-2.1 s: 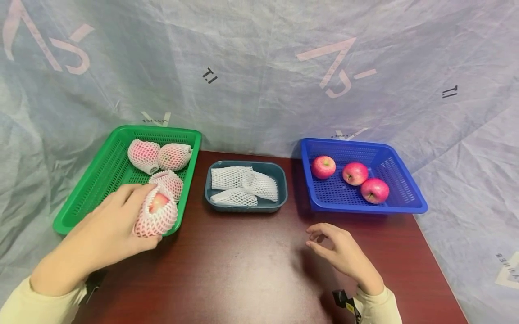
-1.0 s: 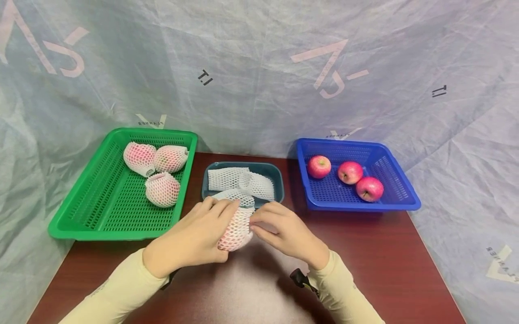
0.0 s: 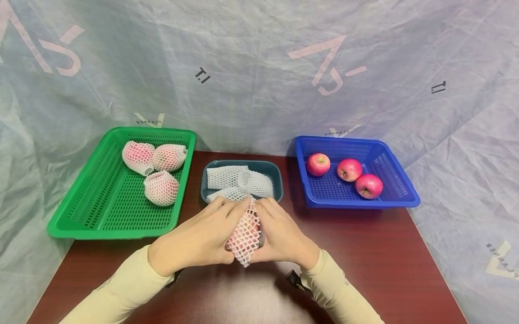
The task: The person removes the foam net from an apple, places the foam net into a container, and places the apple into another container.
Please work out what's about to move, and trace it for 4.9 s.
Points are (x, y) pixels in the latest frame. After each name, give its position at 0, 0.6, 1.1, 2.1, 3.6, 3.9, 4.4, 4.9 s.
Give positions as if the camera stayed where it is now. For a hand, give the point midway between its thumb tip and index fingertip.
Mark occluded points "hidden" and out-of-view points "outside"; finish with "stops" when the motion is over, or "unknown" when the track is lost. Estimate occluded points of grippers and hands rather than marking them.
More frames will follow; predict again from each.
red apple: (244, 236) (257, 228) (276, 225) (300, 234) (326, 198) (367, 159) (373, 157) (366, 165)
white foam net: (244, 235) (251, 228) (246, 225) (233, 179) (227, 182) stops
left hand: (241, 226) (228, 226) (215, 228) (225, 177) (184, 227) (181, 232) (179, 239) (180, 240)
right hand: (244, 234) (258, 233) (280, 226) (302, 237) (331, 200) (367, 162) (375, 158) (377, 157)

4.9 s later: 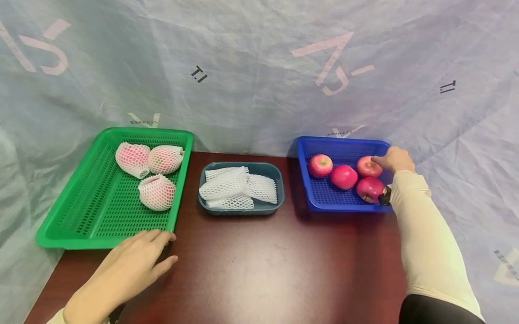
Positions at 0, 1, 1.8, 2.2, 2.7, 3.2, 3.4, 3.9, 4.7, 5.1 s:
red apple: (157, 193) (157, 193) (160, 195) (159, 190) (147, 188) (155, 186) (162, 200) (187, 226) (239, 240) (251, 250)
white foam net: (157, 193) (157, 193) (163, 195) (161, 191) (150, 188) (157, 186) (163, 201) (187, 226) (240, 240) (253, 251)
left hand: (175, 250) (181, 244) (166, 199) (160, 190) (143, 189) (151, 189) (158, 202) (184, 228) (237, 241) (247, 249)
right hand: (381, 159) (340, 226) (322, 235) (318, 238) (311, 238) (312, 238) (313, 237) (305, 235) (258, 243) (256, 250)

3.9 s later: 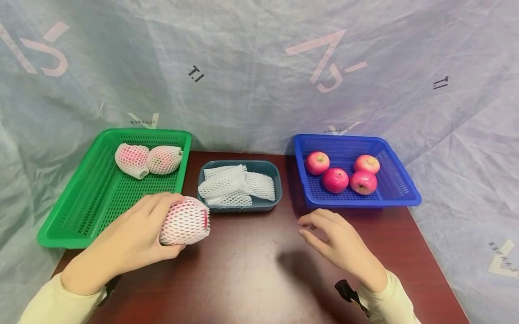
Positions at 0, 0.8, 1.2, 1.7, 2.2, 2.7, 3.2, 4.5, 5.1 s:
red apple: (184, 221) (235, 234) (247, 244) (257, 241) (277, 240) (282, 245) (289, 244) (286, 249) (314, 215)
white foam net: (184, 221) (236, 234) (249, 245) (247, 241) (231, 193) (253, 163) (252, 179) (240, 157) (240, 157)
left hand: (182, 224) (234, 236) (244, 243) (226, 241) (214, 194) (240, 161) (240, 178) (194, 224) (186, 236)
right hand: (301, 230) (254, 237) (253, 245) (262, 242) (277, 243) (282, 246) (287, 246) (286, 250) (313, 217)

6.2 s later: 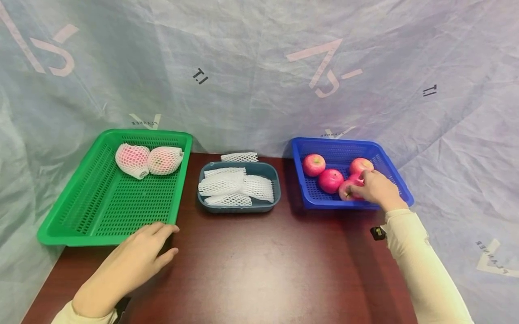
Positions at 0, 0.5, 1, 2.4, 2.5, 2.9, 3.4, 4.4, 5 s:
red apple: (165, 160) (165, 160) (165, 160) (167, 159) (167, 159) (164, 163) (176, 208) (227, 224) (238, 225)
white foam net: (165, 160) (165, 160) (165, 160) (171, 159) (171, 159) (167, 163) (179, 208) (229, 224) (239, 226)
left hand: (177, 241) (178, 238) (176, 217) (168, 163) (167, 163) (163, 165) (175, 205) (224, 225) (236, 223)
right hand: (355, 186) (328, 201) (309, 220) (304, 236) (304, 235) (297, 233) (293, 235) (246, 226) (242, 233)

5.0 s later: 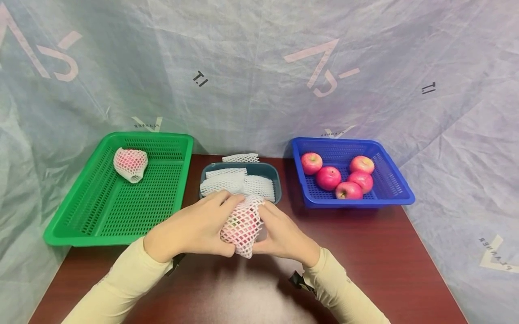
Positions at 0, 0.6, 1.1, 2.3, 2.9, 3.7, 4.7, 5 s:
red apple: (241, 224) (247, 226) (264, 223) (297, 226) (298, 226) (297, 225) (327, 185) (321, 188)
white foam net: (242, 225) (244, 227) (241, 223) (256, 190) (253, 190) (250, 194) stops
left hand: (239, 222) (232, 225) (212, 222) (238, 196) (233, 193) (205, 221) (198, 231) (196, 230)
right hand: (245, 232) (250, 235) (266, 226) (297, 229) (298, 229) (298, 228) (332, 188) (327, 191)

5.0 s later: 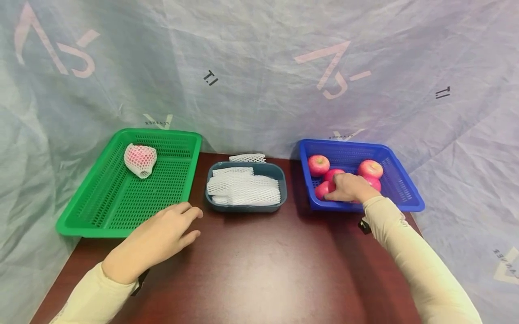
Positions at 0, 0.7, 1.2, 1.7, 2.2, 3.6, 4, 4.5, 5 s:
red apple: (140, 158) (140, 158) (140, 158) (140, 158) (142, 158) (163, 171) (186, 196) (219, 220) (241, 226)
white foam net: (140, 160) (140, 160) (140, 160) (140, 160) (143, 161) (162, 171) (185, 197) (218, 221) (240, 227)
left hand: (200, 228) (198, 225) (191, 218) (156, 173) (136, 163) (159, 173) (185, 199) (216, 220) (238, 226)
right hand: (333, 194) (331, 197) (309, 226) (305, 235) (299, 250) (294, 255) (297, 246) (288, 234) (266, 225)

